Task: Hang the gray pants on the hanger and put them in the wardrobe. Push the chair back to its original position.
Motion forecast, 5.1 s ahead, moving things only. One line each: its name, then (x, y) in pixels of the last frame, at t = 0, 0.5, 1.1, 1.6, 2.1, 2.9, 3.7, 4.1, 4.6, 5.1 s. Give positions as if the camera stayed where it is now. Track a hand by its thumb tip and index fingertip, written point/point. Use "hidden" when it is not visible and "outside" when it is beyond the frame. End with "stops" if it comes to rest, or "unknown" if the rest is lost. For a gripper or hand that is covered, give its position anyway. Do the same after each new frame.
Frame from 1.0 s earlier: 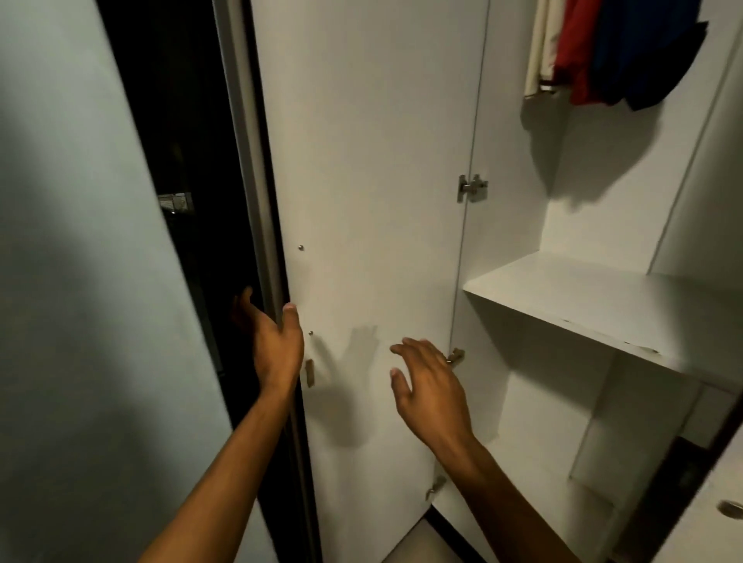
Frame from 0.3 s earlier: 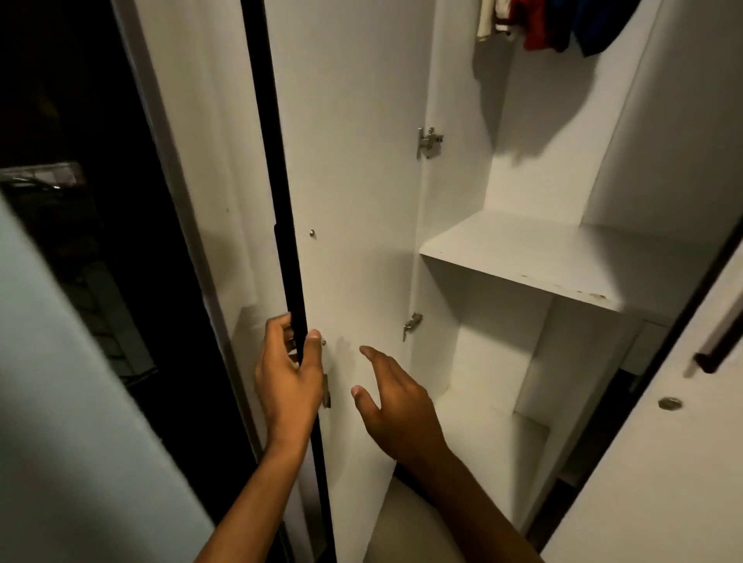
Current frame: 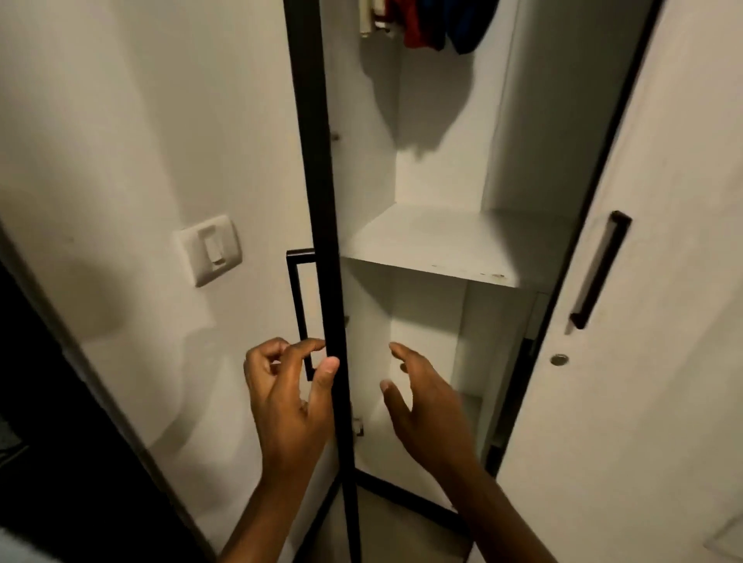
light wood wardrobe door with black handle: (329, 255) (431, 216) (449, 208) (445, 202) (437, 202) (434, 238) hidden hidden hidden hidden
light wood wardrobe door with keyhole and paper sheet: (662, 325) outside (741, 229) (724, 220) (740, 226) (683, 308) hidden hidden hidden hidden
left hand: (326, 356)/(318, 340) (510, 301)/(481, 293) (531, 254)/(514, 256) (532, 260)/(523, 252) (538, 275)/(510, 243) (434, 479)/(418, 436) unknown
right hand: (381, 379)/(391, 340) (607, 258)/(620, 242) (587, 238)/(579, 254) (581, 230)/(579, 245) (580, 256)/(571, 262) (480, 457)/(475, 415) outside unknown

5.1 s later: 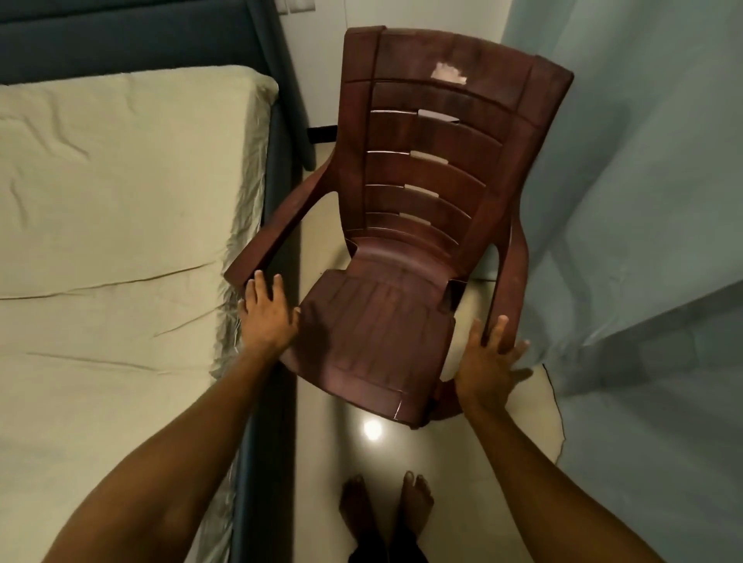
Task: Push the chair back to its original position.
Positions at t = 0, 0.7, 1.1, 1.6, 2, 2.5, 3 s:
maroon plastic armchair: (398, 265) (388, 247) (385, 242) (386, 235) (387, 204) (386, 162) (382, 119)
left hand: (297, 307)/(273, 275) (269, 292)/(256, 271) (297, 335)/(264, 308) (309, 331)/(279, 302) (311, 291)/(289, 248) (319, 234)/(300, 192) (321, 178)/(306, 139)
right hand: (451, 368)/(481, 321) (496, 305)/(494, 283) (489, 340)/(515, 302) (491, 330)/(508, 284) (487, 284)/(497, 238) (475, 218)/(487, 174) (466, 153)/(474, 114)

